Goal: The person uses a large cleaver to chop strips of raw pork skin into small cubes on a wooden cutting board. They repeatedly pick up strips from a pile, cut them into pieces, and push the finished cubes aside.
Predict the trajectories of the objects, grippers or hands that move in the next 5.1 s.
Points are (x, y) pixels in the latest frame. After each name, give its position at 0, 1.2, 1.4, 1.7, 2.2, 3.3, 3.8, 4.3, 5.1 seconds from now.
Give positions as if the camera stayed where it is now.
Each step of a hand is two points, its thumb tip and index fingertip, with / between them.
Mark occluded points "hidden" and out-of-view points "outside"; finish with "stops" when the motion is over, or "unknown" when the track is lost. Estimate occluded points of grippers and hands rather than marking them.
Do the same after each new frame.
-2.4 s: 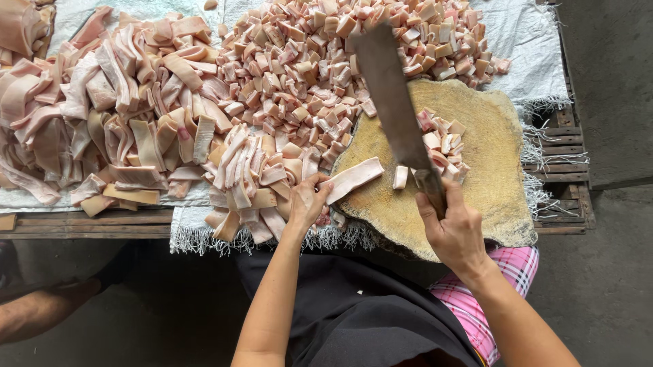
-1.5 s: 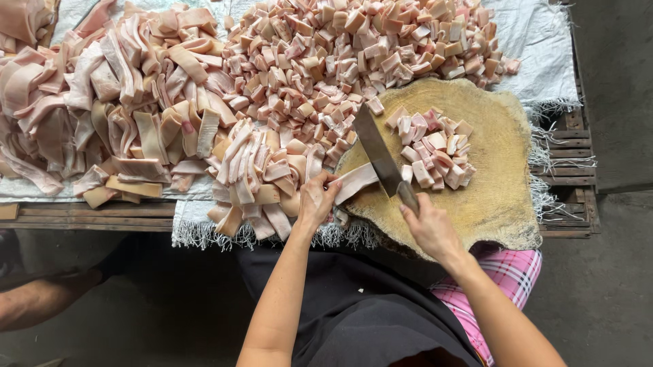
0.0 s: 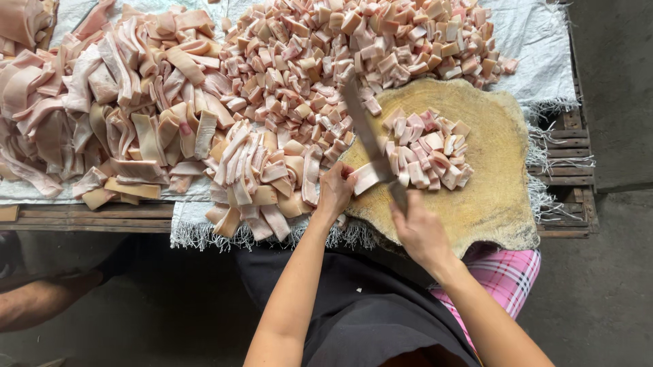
large steel cleaver: (369, 141) (375, 156) (380, 142) (410, 114) (403, 167) (400, 114) (387, 139) (384, 152) (416, 95)
pink pork skin strip: (311, 174) (311, 174) (311, 174) (311, 174) (311, 174) (352, 180) (349, 183) (351, 184) (361, 180)
left hand: (354, 175)/(350, 172) (368, 178)/(364, 165) (369, 179)/(364, 167) (314, 178)/(308, 164) (315, 194)/(306, 195) (328, 189)/(323, 185) (329, 189)/(323, 186) (337, 186)/(332, 183) (351, 182)/(345, 178)
right hand: (392, 206)/(404, 199) (392, 208)/(409, 207) (400, 188)/(408, 187) (418, 188)/(425, 189) (424, 220)/(437, 218) (425, 201)/(435, 192) (411, 196)/(422, 193) (408, 203)/(417, 200) (422, 195)/(432, 192)

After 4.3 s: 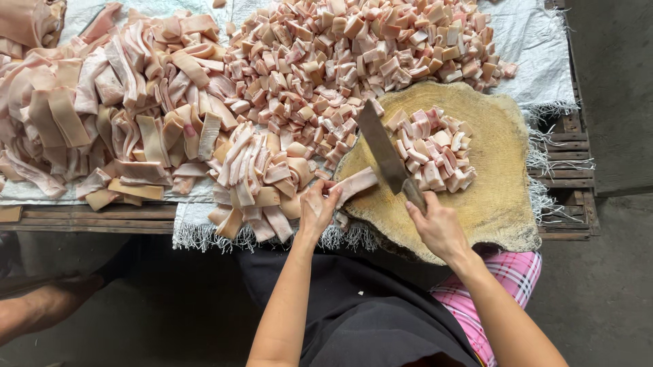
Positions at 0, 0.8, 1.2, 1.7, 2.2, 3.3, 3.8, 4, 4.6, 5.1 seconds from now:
large steel cleaver: (386, 153) (417, 96) (389, 157) (374, 166) (365, 166) (428, 122) (388, 167) (421, 162) (426, 156) (426, 155)
pink pork skin strip: (354, 185) (363, 181) (360, 185) (367, 186) (369, 185) hidden hidden hidden hidden hidden
narrow pork skin strip: hidden hidden hidden hidden hidden hidden hidden hidden (384, 154) (381, 187)
small heap of pork skin cubes: (434, 150) (434, 150) (434, 150) (434, 150) (434, 150) (434, 150) (434, 150) (443, 148) (452, 143) (452, 143)
left hand: (339, 187)/(334, 185) (353, 183)/(347, 179) (354, 180)/(351, 176) (360, 181)/(356, 179) (346, 178)/(343, 169) (390, 178)/(387, 161) (274, 172)/(272, 160) (255, 158)/(260, 159) (351, 145)/(360, 138) (349, 183)/(347, 165)
right hand: (410, 203)/(419, 201) (425, 195)/(434, 192) (414, 209)/(421, 208) (398, 215)/(413, 211) (390, 219)/(404, 211) (437, 195)/(440, 195) (417, 219)/(425, 213) (442, 211)/(455, 203) stops

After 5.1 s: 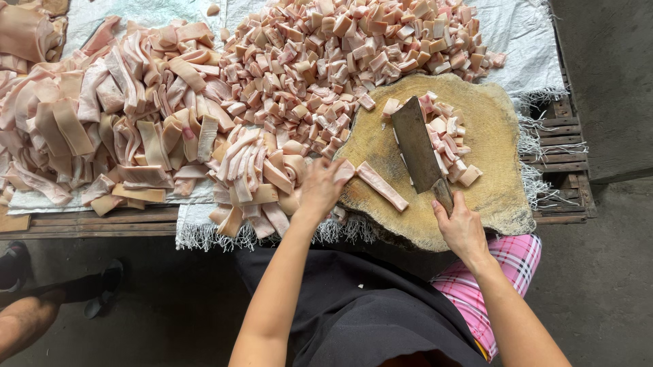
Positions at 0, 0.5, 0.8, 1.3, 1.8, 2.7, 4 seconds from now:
large steel cleaver: (419, 150) (422, 148) (421, 147) (421, 147) (420, 147) (385, 129) (374, 109)
narrow pork skin strip: (377, 183) (362, 163) (363, 162) (362, 161) (362, 162) (357, 172) (363, 169)
left hand: (346, 180)/(343, 163) (337, 155)/(335, 152) (332, 152)/(335, 152) (307, 146)/(303, 140) (339, 141)/(336, 136) (339, 173)/(337, 170) (351, 170)/(349, 166)
right hand: (434, 201)/(449, 198) (436, 201)/(451, 198) (436, 200)/(451, 197) (436, 200)/(451, 199) (436, 202)/(450, 199) (409, 185)/(420, 183) (396, 191)/(405, 190)

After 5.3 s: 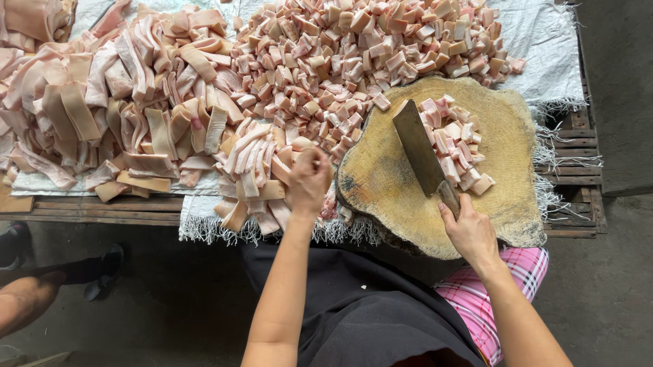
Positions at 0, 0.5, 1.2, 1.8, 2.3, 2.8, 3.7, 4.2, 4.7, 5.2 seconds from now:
large steel cleaver: (421, 153) (420, 153) (396, 113) (394, 118) (396, 107) (401, 113) (356, 171) (421, 154) (408, 157) (383, 112)
tan pork skin strip: (316, 168) (377, 167) (361, 175) (366, 177) (370, 174) (368, 174) hidden hidden hidden hidden
left hand: (323, 158)/(322, 165) (346, 172)/(339, 168) (339, 182)/(336, 181) (348, 179)/(345, 178) (356, 176)/(356, 174) (358, 173)/(356, 166) (270, 176)/(264, 171) (275, 171)/(267, 166) (353, 175)/(352, 168) (346, 181)/(340, 179)
right hand: (440, 205)/(455, 203) (435, 205)/(452, 202) (412, 196)/(424, 193) (409, 196)/(416, 194) (413, 195)/(423, 192) (419, 195)/(429, 194) (388, 219)/(398, 217) (438, 206)/(452, 204) (428, 209)/(441, 207) (405, 192)/(416, 193)

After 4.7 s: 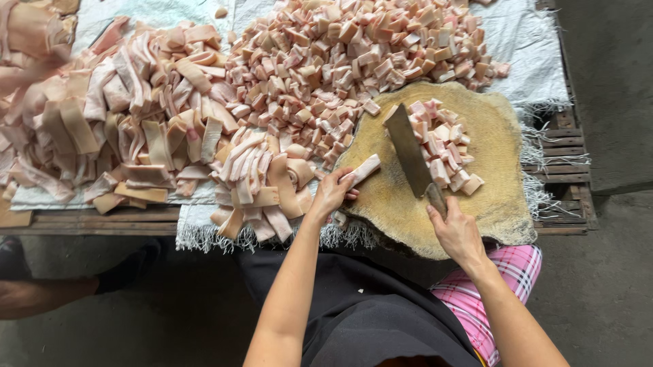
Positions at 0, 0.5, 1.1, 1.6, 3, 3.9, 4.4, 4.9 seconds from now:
large steel cleaver: (410, 156) (385, 111) (379, 127) (395, 105) (423, 152) (420, 153) (387, 151) (413, 97)
short pork skin strip: (360, 171) (362, 174) (372, 173) (377, 174) hidden hidden hidden hidden
left hand: (355, 174)/(354, 167) (349, 180)/(343, 179) (363, 176)/(357, 176) (367, 176)/(365, 173) (298, 157)/(302, 151) (333, 189)/(329, 183) (318, 194)/(316, 187) (324, 192)/(324, 186)
right hand: (430, 208)/(442, 206) (407, 190)/(417, 192) (400, 196)/(414, 190) (415, 194)/(425, 189) (440, 204)/(456, 203) (437, 206)/(448, 203) (407, 199)/(423, 187) (420, 189)/(430, 190)

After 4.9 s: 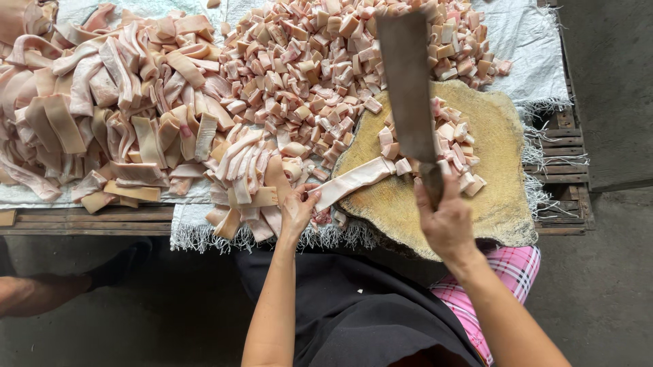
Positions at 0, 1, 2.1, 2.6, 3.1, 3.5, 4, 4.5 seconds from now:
large steel cleaver: (410, 97) (410, 116) (395, 140) (386, 158) (378, 166) (385, 125) (399, 158) (375, 134)
long wide pork skin strip: (350, 182) (354, 184) (360, 184) (364, 185) (362, 185) (364, 182) (362, 188) (372, 174)
small heap of pork skin cubes: (447, 146) (447, 146) (447, 146) (447, 146) (447, 146) (447, 146) (440, 142) (432, 143)
left hand: (319, 193)/(319, 187) (333, 191)/(333, 184) (344, 183)/(343, 176) (352, 182)/(350, 179) (352, 178)/(352, 177) (353, 180)/(351, 176) (345, 188)/(363, 170) (366, 184)/(361, 175)
right hand: (418, 191)/(427, 191) (430, 187)/(441, 183) (423, 200)/(435, 196) (413, 209)/(423, 209) (401, 216)/(413, 213) (404, 208)/(413, 204) (420, 210)/(432, 209) (397, 205)/(410, 202)

